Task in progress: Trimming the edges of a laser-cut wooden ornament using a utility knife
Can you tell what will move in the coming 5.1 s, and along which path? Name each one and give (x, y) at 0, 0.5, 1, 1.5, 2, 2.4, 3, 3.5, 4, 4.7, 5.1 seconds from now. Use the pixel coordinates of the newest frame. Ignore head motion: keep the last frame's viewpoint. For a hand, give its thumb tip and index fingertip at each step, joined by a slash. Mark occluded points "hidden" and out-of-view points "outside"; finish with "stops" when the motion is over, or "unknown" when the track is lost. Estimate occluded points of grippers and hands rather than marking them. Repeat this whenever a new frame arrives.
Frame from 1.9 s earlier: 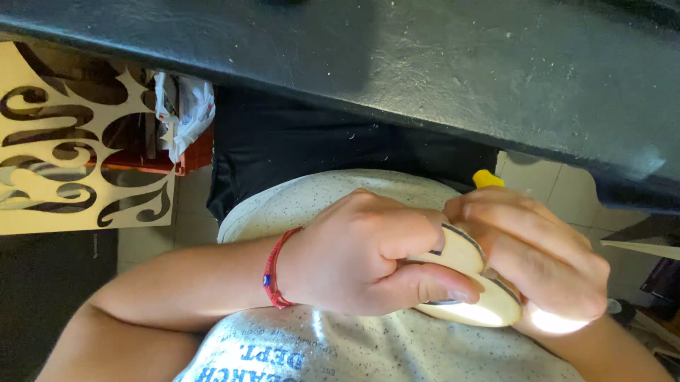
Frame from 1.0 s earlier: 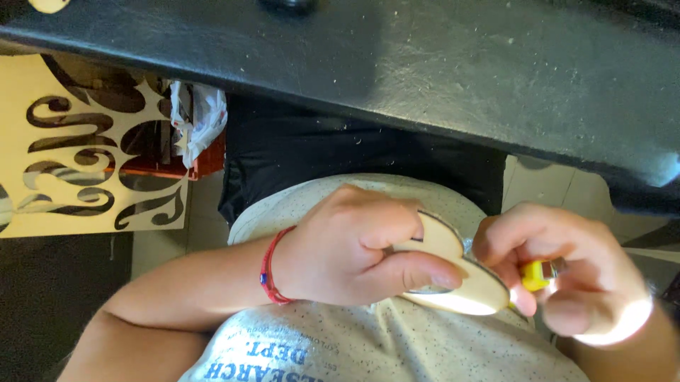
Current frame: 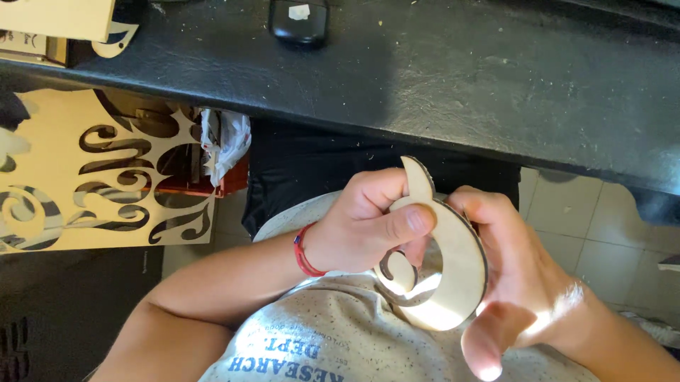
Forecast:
laser-cut wooden swirl ornament: (438, 253) (434, 255) (423, 249) (427, 254) (428, 255) (429, 257) (437, 271) (433, 262) (443, 277) stops
yellow utility knife: hidden hidden hidden (422, 259) (455, 278) (484, 294) (450, 233) (496, 299) (487, 268) (475, 229) (449, 213)
left hand: (427, 217)/(420, 237) (423, 223)/(417, 243) (411, 220)/(410, 239) (412, 223)/(410, 247) (413, 225)/(408, 247) (412, 231)/(410, 248) (431, 253)/(421, 264) (426, 246)/(423, 250) (437, 262)/(434, 256) (430, 254)/(431, 269) (434, 250)/(429, 279)
right hand: (491, 363)/(435, 210) (485, 352)/(425, 242) (480, 343)/(439, 268) (457, 345)/(437, 221) (468, 352)/(429, 231) (516, 319)/(474, 293) (457, 230)/(443, 228) (511, 296)/(498, 275) (474, 255)/(468, 244) (493, 248)/(486, 235) (458, 207)/(450, 203)

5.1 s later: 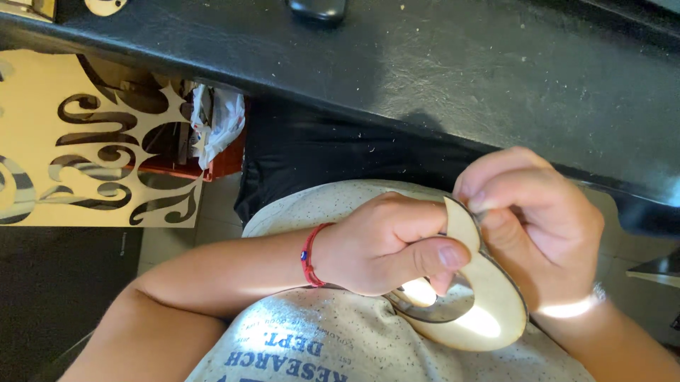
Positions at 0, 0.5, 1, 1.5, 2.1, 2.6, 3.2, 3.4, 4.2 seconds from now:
laser-cut wooden swirl ornament: (467, 282) (470, 290) (479, 302) (477, 303) (469, 288) (473, 286) (483, 299) (481, 299) (453, 242)
yellow utility knife: (475, 215) (508, 232) (513, 215) (501, 232) (489, 251) (488, 207) hidden hidden (562, 229)
left hand: (460, 254)/(448, 282) (465, 261)/(448, 288) (473, 284)/(424, 267) (469, 276)/(448, 278) (463, 257)/(448, 281) (467, 258)/(451, 281) (477, 272)/(434, 269) (477, 275)/(426, 261) (434, 223)/(437, 240)
right hand: (487, 210)/(475, 205) (503, 265)/(505, 244) (513, 205)/(507, 204) (497, 249)/(493, 236) (498, 229)/(494, 226) (498, 208)/(495, 218) (504, 221)/(486, 211) (485, 201)/(471, 196) (601, 244)/(556, 195)

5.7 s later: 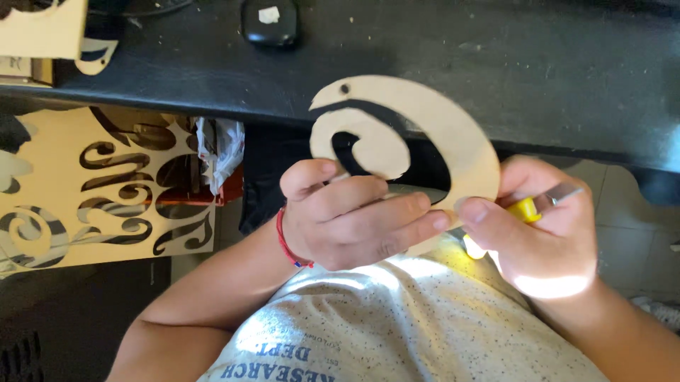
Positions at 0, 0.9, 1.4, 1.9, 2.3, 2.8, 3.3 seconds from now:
laser-cut wooden swirl ornament: (406, 161) (366, 138) (396, 161) (410, 176) (426, 194) (447, 163) (339, 130)
yellow utility knife: (524, 211) (472, 211) (478, 146) (470, 169) (501, 170) (554, 170) (465, 213)
left hand: (406, 204)/(441, 217) (397, 187)/(404, 174) (413, 218)/(420, 207) (417, 239)/(426, 232) (418, 257)/(428, 254) (376, 189)/(398, 131) (379, 170)/(387, 151)
right hand: (469, 208)/(476, 210) (485, 200)/(451, 184) (487, 141)/(485, 145) (507, 140)/(481, 154) (527, 69)/(495, 73) (505, 162)/(518, 185) (479, 173)/(439, 198)

